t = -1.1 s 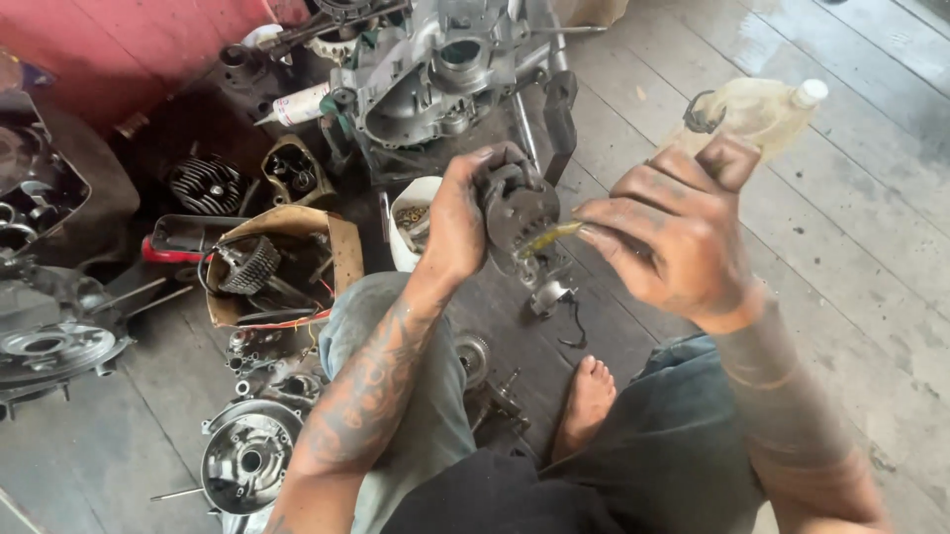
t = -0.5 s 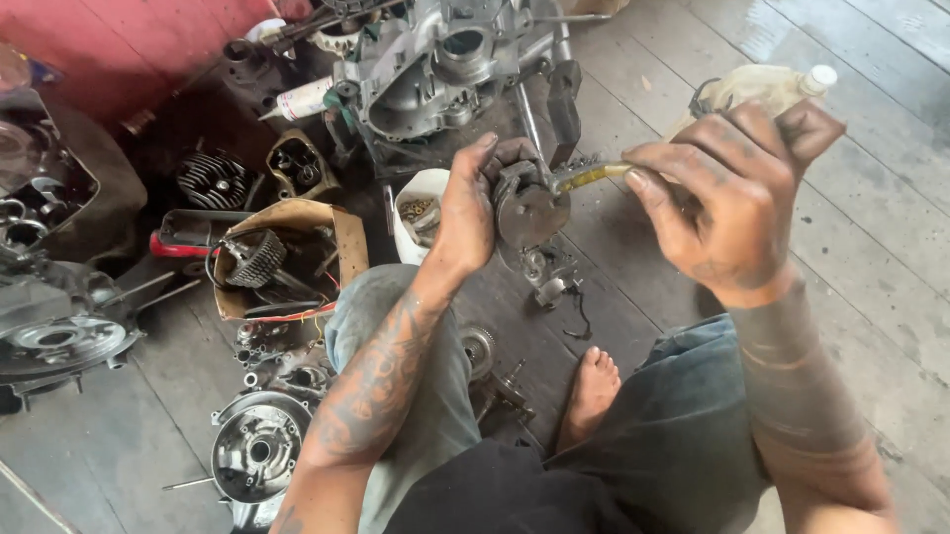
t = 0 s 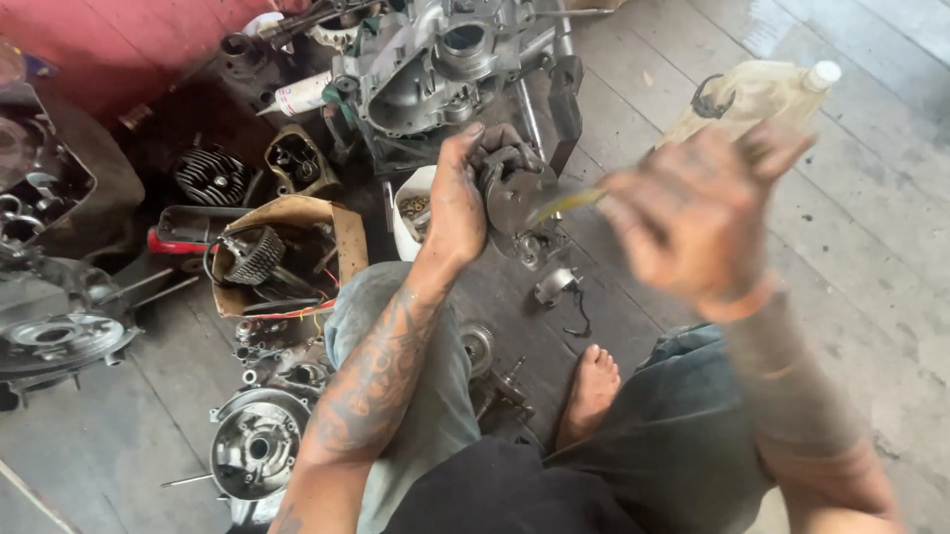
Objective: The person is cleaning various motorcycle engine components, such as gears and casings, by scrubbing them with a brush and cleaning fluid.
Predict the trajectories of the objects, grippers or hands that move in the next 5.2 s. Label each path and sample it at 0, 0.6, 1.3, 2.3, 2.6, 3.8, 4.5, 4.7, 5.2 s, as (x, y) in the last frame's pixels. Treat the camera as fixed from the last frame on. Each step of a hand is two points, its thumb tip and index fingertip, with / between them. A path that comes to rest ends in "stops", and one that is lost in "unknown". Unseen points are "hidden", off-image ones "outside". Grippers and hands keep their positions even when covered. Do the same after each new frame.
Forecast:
dark round metal engine part: (521, 208) (515, 226) (509, 240) (494, 176) (510, 196) (487, 200) (504, 192) (512, 194) (519, 197)
yellow-handled brush: (579, 199) (576, 215) (558, 250) (602, 180) (541, 165) (546, 131) (620, 153) (597, 180) (581, 171)
left hand: (471, 133)/(521, 156) (495, 140)/(534, 169) (514, 159)/(547, 165) (445, 133)/(483, 142) (479, 151)/(494, 152) (451, 151)/(485, 166) (455, 138)/(491, 141) (464, 145)/(496, 140) (474, 151)/(507, 158)
right hand: (584, 193)/(589, 199) (585, 197)/(588, 203) (582, 228)/(582, 226) (628, 214)/(614, 160) (592, 230)/(553, 175) (596, 179)/(555, 142) (637, 170)/(628, 134) (629, 181)/(610, 170) (595, 181)/(590, 185)

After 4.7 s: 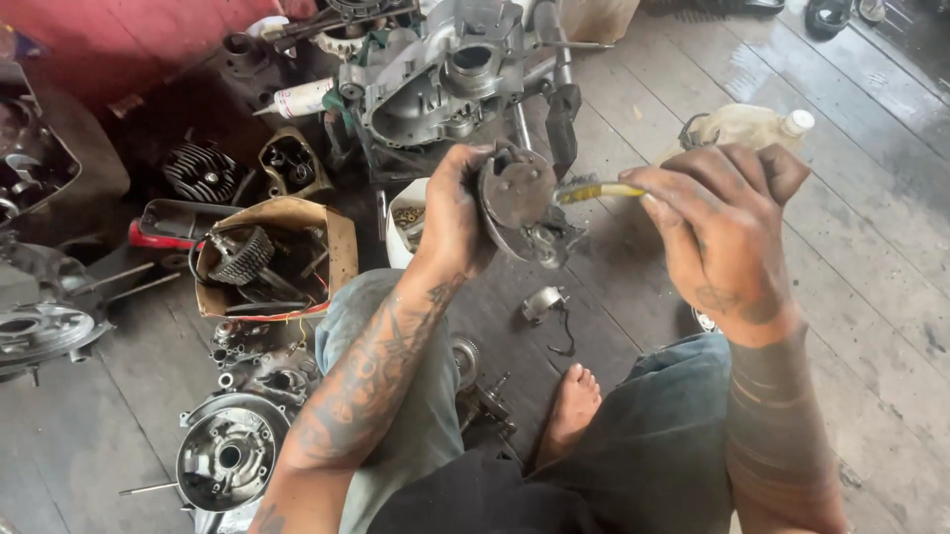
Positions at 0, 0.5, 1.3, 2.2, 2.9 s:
dark round metal engine part: (520, 200) (530, 203) (538, 206) (522, 205) (560, 264)
yellow-handled brush: (609, 190) (594, 181) (570, 204) (648, 163) (594, 214)
left hand: (476, 149)/(507, 147) (489, 156)/(520, 164) (495, 159)/(523, 169) (487, 156)/(516, 168) (549, 196)/(570, 188)
right hand: (639, 193)/(622, 181) (608, 190)/(601, 194) (601, 194)/(592, 196) (657, 178)/(647, 182) (620, 202)/(614, 203)

